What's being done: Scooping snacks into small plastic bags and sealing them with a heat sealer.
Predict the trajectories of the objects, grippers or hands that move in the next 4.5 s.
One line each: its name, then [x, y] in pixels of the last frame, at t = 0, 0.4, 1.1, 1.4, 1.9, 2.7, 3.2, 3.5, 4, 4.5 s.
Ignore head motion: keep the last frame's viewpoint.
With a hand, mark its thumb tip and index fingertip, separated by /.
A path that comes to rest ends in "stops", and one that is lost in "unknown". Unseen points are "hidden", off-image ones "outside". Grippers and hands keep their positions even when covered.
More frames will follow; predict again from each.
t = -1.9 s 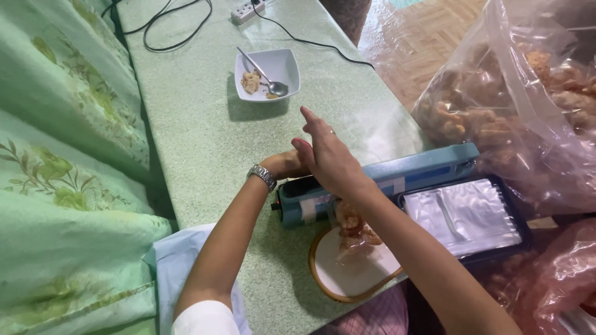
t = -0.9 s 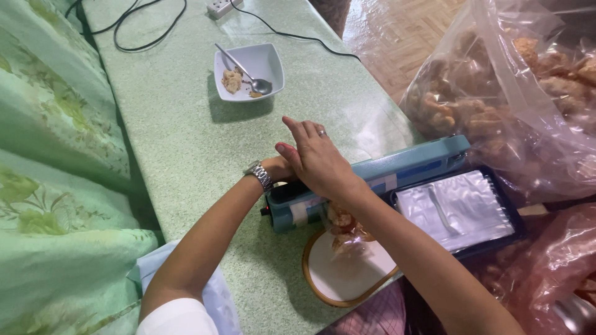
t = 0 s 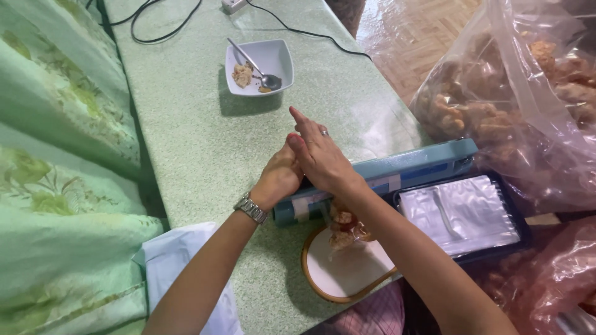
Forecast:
teal heat sealer: [376, 181] [379, 179] [377, 178] [376, 177] [375, 167] stops
small clear snack bag: hidden hidden hidden hidden hidden hidden hidden [459, 227] outside outside
metal scoop: hidden hidden hidden hidden [589, 332] [589, 332] [589, 332] [589, 332] [589, 332] [576, 310]
white oval lid with tan rim: [349, 262] [349, 262] [349, 262] [349, 262] [349, 262] [349, 248] [345, 238] [341, 228] stops
left hand: [310, 153]/[309, 139] [309, 159]/[305, 157] [318, 147]/[306, 161] [319, 146]/[307, 160] [362, 107]/[351, 92] [355, 313]/[390, 249] [373, 290]/[387, 228] [436, 231]/[453, 218] outside outside
right hand: [287, 137]/[289, 106] [306, 134]/[289, 107] [351, 218]/[359, 187] [342, 213]/[344, 185] [350, 237]/[347, 202] [527, 190]/[534, 181] [421, 230]/[427, 225] [459, 228]/[457, 227] outside outside

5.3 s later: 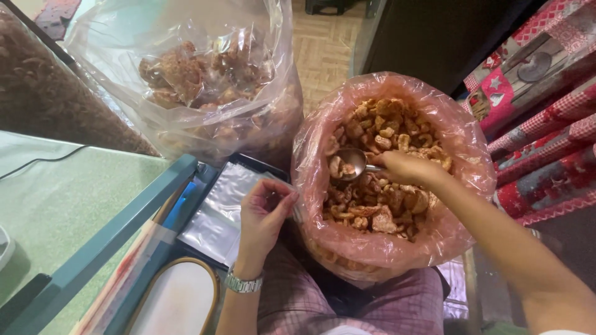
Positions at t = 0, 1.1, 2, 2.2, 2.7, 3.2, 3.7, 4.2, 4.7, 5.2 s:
small clear snack bag: [298, 197] [281, 196] [377, 181] [382, 183] [378, 180] [336, 166] [338, 166] [351, 179] [352, 181] [361, 175]
metal scoop: [351, 165] [351, 166] [419, 169] [420, 168] [419, 159] [400, 164] [381, 170] stops
left hand: [298, 192]/[289, 191] [277, 200]/[276, 195] [375, 163]/[378, 164] [378, 165]/[380, 164] [371, 169]/[368, 163] [314, 150]/[314, 148] [315, 152]/[315, 149] [349, 158]/[350, 154] [353, 158]/[352, 154] [357, 155]/[356, 151]
right hand: [379, 185]/[377, 179] [383, 190]/[371, 179] [463, 182]/[452, 169] [482, 173]/[470, 181] [464, 157]/[462, 173] [418, 156]/[415, 153] [407, 172]/[405, 164] [401, 191]/[395, 192] [405, 193]/[401, 187] [382, 170]/[376, 146]

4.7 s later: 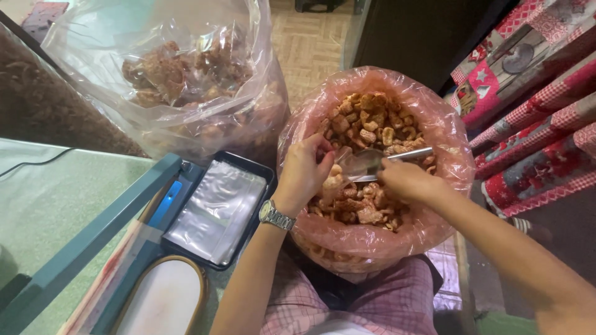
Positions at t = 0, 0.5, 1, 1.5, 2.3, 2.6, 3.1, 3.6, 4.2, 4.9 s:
small clear snack bag: [333, 177] [342, 170] [348, 182] [339, 185] [209, 222] [136, 296] [126, 301] [115, 321] [98, 332] [156, 302]
left hand: [334, 154]/[333, 150] [338, 150]/[337, 146] [344, 159]/[344, 123] [333, 208]/[352, 172] [147, 316]/[151, 222] outside/[91, 301] outside/[86, 312] outside/[71, 317] outside [101, 302]/[84, 313]
right hand: [391, 187]/[387, 181] [364, 164]/[356, 142] [352, 155]/[357, 161] [333, 140]/[347, 115] [212, 267]/[229, 203] [169, 317]/[142, 264] [147, 287]/[134, 292] [125, 302]/[105, 289] [99, 330]/[91, 328] [115, 275]/[115, 271]

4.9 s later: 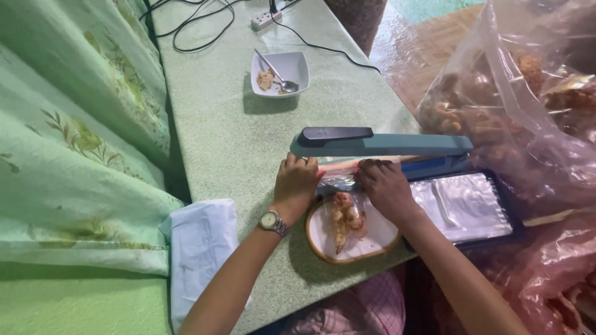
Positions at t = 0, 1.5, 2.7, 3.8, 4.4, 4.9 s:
teal heat sealer: [380, 158] [375, 170] [377, 169] stops
left hand: [322, 175]/[311, 171] [316, 167]/[319, 166] [308, 168]/[311, 161] [321, 137]/[319, 135] [323, 137]/[314, 151] [322, 136]/[314, 150]
right hand: [357, 173]/[358, 170] [299, 126]/[308, 97] [298, 129]/[305, 106] [302, 119]/[302, 97] [353, 200]/[351, 174] [348, 199]/[341, 178]

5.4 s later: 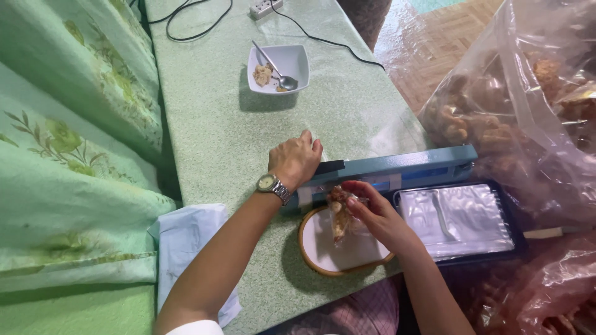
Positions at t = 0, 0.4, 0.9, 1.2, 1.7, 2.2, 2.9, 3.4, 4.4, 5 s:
teal heat sealer: [378, 176] [377, 175] [369, 163] stops
small clear snack bag: [345, 212] [344, 207] [399, 214] outside outside stops
small clear snack bag: hidden hidden hidden hidden hidden [458, 234] [575, 302] [552, 305] outside outside
left hand: [320, 142]/[309, 151] [328, 133]/[314, 145] [364, 132]/[355, 112] [399, 185]/[398, 171] [407, 217]/[423, 214] [443, 228]/[440, 230] [582, 308]/[568, 298] [558, 308]/[553, 302] outside outside
right hand: [349, 202]/[345, 182] [345, 202]/[344, 182] [417, 243]/[406, 209] outside [412, 236]/[422, 227] [471, 241]/[472, 237] outside outside outside outside

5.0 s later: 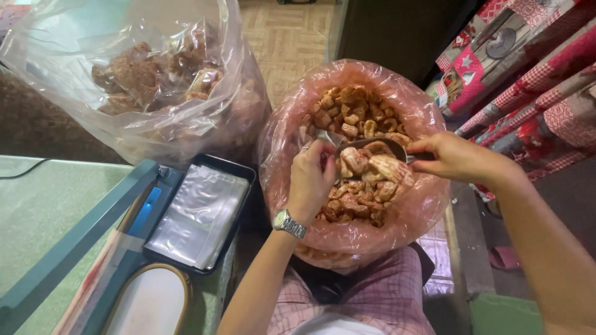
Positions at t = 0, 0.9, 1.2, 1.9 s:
small clear snack bag: [328, 163] [351, 172] [350, 170] [321, 162]
metal scoop: [374, 160] [368, 152] [370, 150] [336, 190]
left hand: [328, 157]/[333, 156] [347, 162]/[343, 156] [347, 158]/[343, 154] [324, 140]/[325, 133]
right hand: [412, 168]/[402, 156] [394, 142]/[396, 156] [406, 137]/[405, 150] [365, 200]/[357, 164]

